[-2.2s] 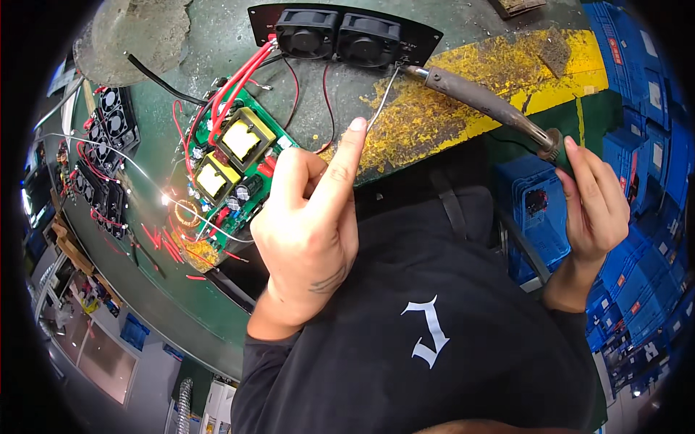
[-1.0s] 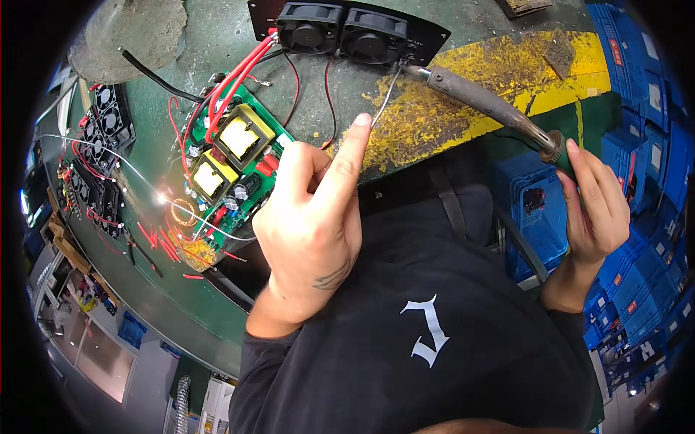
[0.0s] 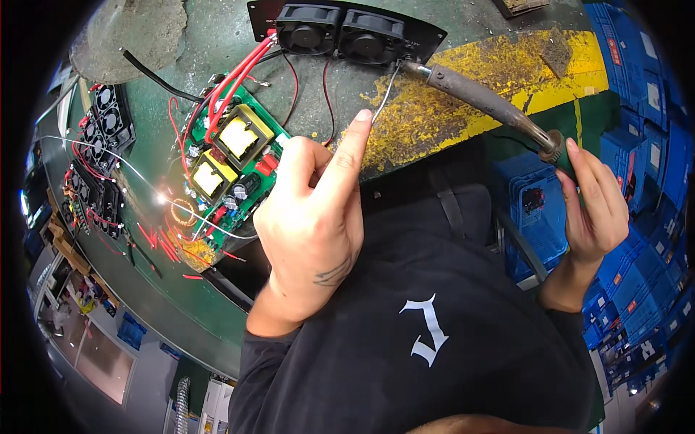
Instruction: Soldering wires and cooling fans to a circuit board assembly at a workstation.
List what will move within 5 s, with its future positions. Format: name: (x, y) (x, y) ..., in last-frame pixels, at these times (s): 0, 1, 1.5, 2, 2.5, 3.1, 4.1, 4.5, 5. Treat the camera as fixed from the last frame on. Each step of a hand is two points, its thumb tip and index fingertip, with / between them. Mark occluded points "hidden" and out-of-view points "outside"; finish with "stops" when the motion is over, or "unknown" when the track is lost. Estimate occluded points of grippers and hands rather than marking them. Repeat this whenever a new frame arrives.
soldering iron with green handle: (507, 113) (514, 113) (503, 110) (523, 107) (514, 105) (510, 107) (515, 115) (514, 104) outside
silver solder wire: (382, 104) (376, 108) (370, 106) (381, 99) (388, 88) (389, 90) (372, 102) (93, 206) (145, 269)
left hand: (336, 169)/(364, 117) (336, 176)/(358, 128) (338, 177)/(355, 126) (339, 171)/(361, 123) (347, 162)/(379, 106) (344, 161)/(379, 105) (329, 182)/(354, 130) (175, 262)/(151, 246) (162, 206)/(146, 184)
right hand: (564, 168)/(574, 142) (569, 172)/(581, 148) (559, 165)/(570, 137) (575, 170)/(587, 145) (570, 166)/(582, 140) (567, 166)/(578, 140) (568, 174)/(580, 151) (564, 164)/(576, 141) (541, 93)/(542, 57)

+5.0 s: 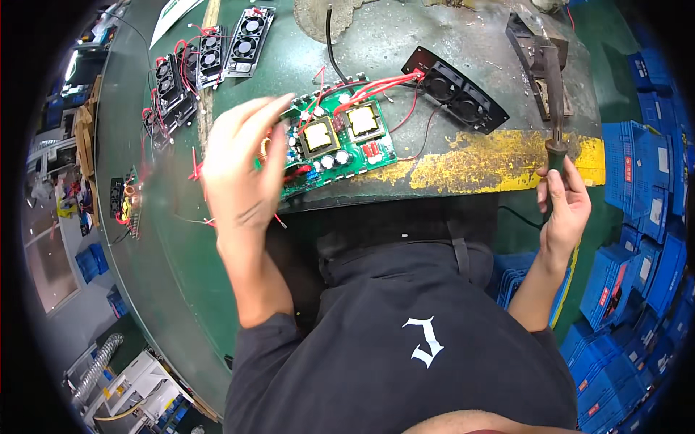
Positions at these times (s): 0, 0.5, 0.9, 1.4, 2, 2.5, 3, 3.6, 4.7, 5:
soldering iron with green handle: (556, 109) (554, 111) (570, 129) (575, 135) (577, 131) (581, 132) (589, 121) (596, 144) (503, 88) (499, 82)
black dual-fan panel: (454, 91) (454, 91) (454, 91) (454, 91) (448, 80) (448, 76) (466, 103) (445, 120) (442, 104) (438, 107)
green circuit board with wires: (335, 139) (335, 139) (335, 139) (335, 139) (335, 139) (309, 142) (307, 134) (323, 158) (336, 149) (335, 149)
left hand: (273, 129)/(278, 102) (351, 87)/(356, 78) (301, 72)/(284, 55) (339, 74)/(328, 56) (379, 79)/(378, 70) (408, 74)/(389, 73) (425, 90)/(395, 60) (392, 90)/(411, 73) (375, 101)/(390, 91) (378, 114)/(391, 100)
right hand: (553, 174)/(559, 151) (551, 181)/(557, 157) (562, 193)/(567, 171) (565, 195)/(570, 173) (567, 192)/(570, 171) (571, 194)/(575, 175) (580, 184)/(581, 165) (584, 205)/(583, 185) (482, 158)/(485, 149) (473, 144)/(478, 150)

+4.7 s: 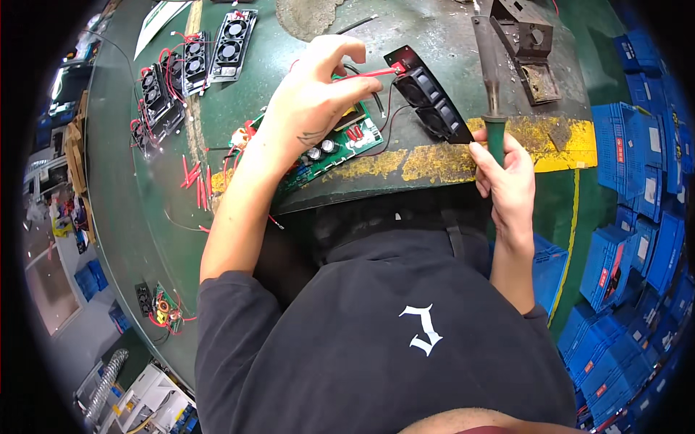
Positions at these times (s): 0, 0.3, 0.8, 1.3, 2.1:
soldering iron with green handle: (490, 76) (485, 70) (495, 58) (483, 46) (443, 17)
black dual-fan panel: (429, 95) (425, 99) (423, 95) (420, 88) (411, 61)
green circuit board with wires: (326, 146) (324, 147) (294, 144) stops
left hand: (361, 97)/(376, 85) (366, 108)/(378, 94) (401, 121)/(402, 111) (404, 130)/(396, 121) (404, 89)/(398, 79)
right hand: (473, 146)/(475, 137) (463, 133)/(468, 139) (460, 114)/(466, 120) (461, 107)/(467, 109) (443, 75)/(454, 82)

